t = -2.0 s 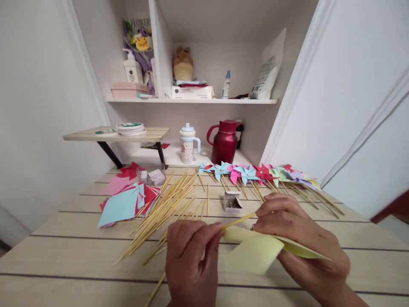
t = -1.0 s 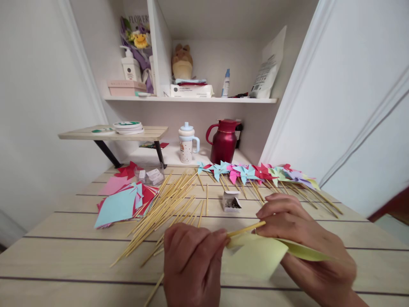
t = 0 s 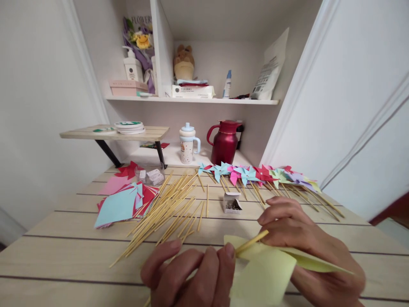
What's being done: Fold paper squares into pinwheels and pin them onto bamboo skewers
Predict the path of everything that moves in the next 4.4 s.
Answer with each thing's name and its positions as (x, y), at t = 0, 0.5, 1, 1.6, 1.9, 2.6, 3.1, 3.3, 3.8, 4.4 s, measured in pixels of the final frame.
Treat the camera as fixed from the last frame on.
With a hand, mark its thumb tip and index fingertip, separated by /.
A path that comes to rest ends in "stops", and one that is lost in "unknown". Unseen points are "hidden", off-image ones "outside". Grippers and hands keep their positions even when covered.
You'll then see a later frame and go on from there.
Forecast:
yellow paper pinwheel: (273, 263) (277, 263) (279, 263) (270, 250) (267, 246) (265, 237) (229, 204) (211, 196) (193, 188) (190, 192)
short bamboo skewer: (246, 245) (246, 247) (249, 250) (239, 236) (236, 233) (217, 224) (209, 220) (203, 217) (191, 209) (192, 211)
left hand: (232, 267)/(231, 256) (222, 255)/(230, 255) (223, 260)/(234, 255) (218, 237)/(230, 232) (215, 236)/(226, 230) (213, 241)/(231, 237) (210, 219)/(215, 225) (203, 212)/(207, 217) (204, 212)/(203, 208) (207, 212)/(214, 211)
right hand: (274, 250)/(265, 246) (270, 248)/(261, 233) (267, 245)/(263, 241) (271, 237)/(260, 231) (268, 237)/(256, 226) (264, 224)/(257, 226) (262, 199)/(268, 172) (267, 195)/(266, 179) (216, 229)/(213, 225) (205, 243)/(201, 236)

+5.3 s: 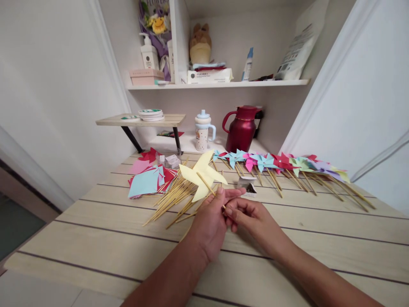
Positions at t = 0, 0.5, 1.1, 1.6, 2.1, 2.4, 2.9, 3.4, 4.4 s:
yellow paper pinwheel: (201, 175) (189, 172) (213, 165) (214, 163) (208, 163) (211, 164) (222, 159) (261, 135) (315, 154)
short bamboo skewer: (211, 190) (203, 189) (222, 187) (222, 185) (216, 188) (219, 189) (226, 185) (257, 167) (320, 176)
left hand: (226, 185)/(242, 194) (213, 180)/(228, 184) (231, 190)/(243, 192) (232, 191)/(239, 193) (224, 190)/(227, 194) (226, 191)/(230, 195) (219, 184)/(223, 185) (235, 204)/(238, 204) (238, 217)/(241, 226)
right hand: (224, 209)/(230, 221) (227, 205)/(224, 207) (227, 203)/(230, 217) (226, 204)/(227, 215) (233, 199)/(223, 202) (225, 207)/(222, 206) (230, 200)/(233, 209) (256, 174)/(256, 185) (325, 189)/(329, 187)

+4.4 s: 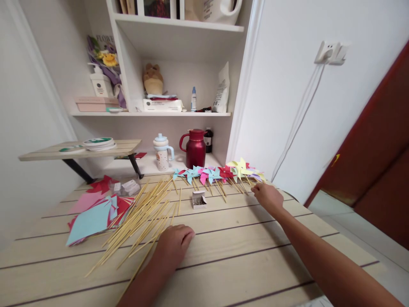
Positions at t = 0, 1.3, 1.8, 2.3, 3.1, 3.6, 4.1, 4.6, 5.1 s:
red paper pinwheel: (226, 173) (226, 173) (226, 173) (226, 173) (228, 174) (232, 178) (232, 178) (232, 178) (231, 183)
left hand: (192, 233)/(195, 242) (193, 240)/(197, 242) (193, 240)/(198, 242) (193, 241)/(198, 242) (193, 240)/(198, 241) (192, 241)/(198, 241) (192, 240)/(198, 240) (193, 241)/(198, 241) (191, 244)/(197, 244)
right hand: (253, 192)/(255, 190) (254, 186)/(259, 185) (246, 184)/(252, 190) (245, 186)/(249, 187) (248, 184)/(252, 187) (250, 182)/(252, 187) (252, 183)/(258, 183) (251, 189)/(255, 190) (245, 192)/(249, 192)

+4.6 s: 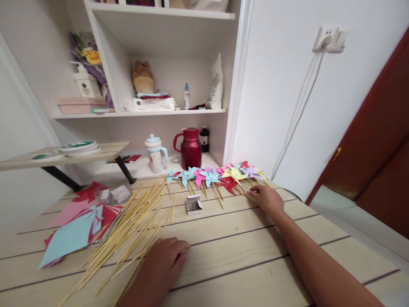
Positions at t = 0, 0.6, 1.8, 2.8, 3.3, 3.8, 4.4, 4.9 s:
light blue paper square: (69, 238) (69, 238) (69, 238) (69, 238) (69, 238) (69, 238) (76, 235) (86, 232)
red paper pinwheel: (228, 184) (227, 185) (227, 186) (223, 176) stops
left hand: (185, 255)/(191, 254) (183, 260)/(191, 258) (182, 262)/(191, 254) (181, 262)/(190, 256) (183, 261)/(191, 259) (186, 252)/(188, 254) (81, 256)/(78, 226) (77, 253)/(85, 235)
right hand: (249, 190)/(254, 192) (243, 194)/(248, 194) (245, 196)/(248, 194) (238, 191)/(241, 191) (247, 180)/(247, 184) (206, 216)/(206, 214) (192, 241)/(191, 240) (191, 243)/(191, 246)

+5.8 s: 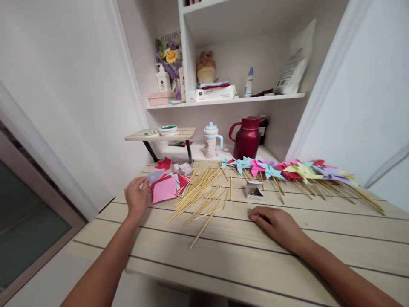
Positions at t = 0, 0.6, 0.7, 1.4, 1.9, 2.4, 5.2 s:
light blue paper square: (154, 177) (268, 211) (269, 208) (270, 212) (269, 216) (272, 228) (258, 216)
left hand: (149, 179)/(152, 180) (267, 223)/(268, 214) (273, 226)/(272, 217) (253, 210)/(254, 192) (260, 214)/(257, 207) (257, 221)/(249, 225) (261, 228)/(261, 223)
right hand: (254, 216)/(252, 221) (271, 196)/(255, 208) (274, 193)/(258, 205) (270, 200)/(270, 186) (269, 204)/(268, 188) (253, 164)/(253, 168) (197, 175)/(197, 172)

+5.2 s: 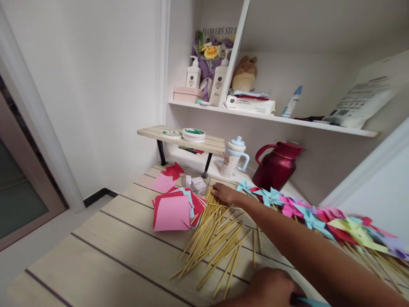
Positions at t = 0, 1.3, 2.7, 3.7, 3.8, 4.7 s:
light blue paper square: (313, 302) outside outside outside outside outside
left hand: outside (311, 306)/outside (312, 304)/outside (309, 296)/(298, 306) (310, 303)/outside (286, 273)/(278, 283)

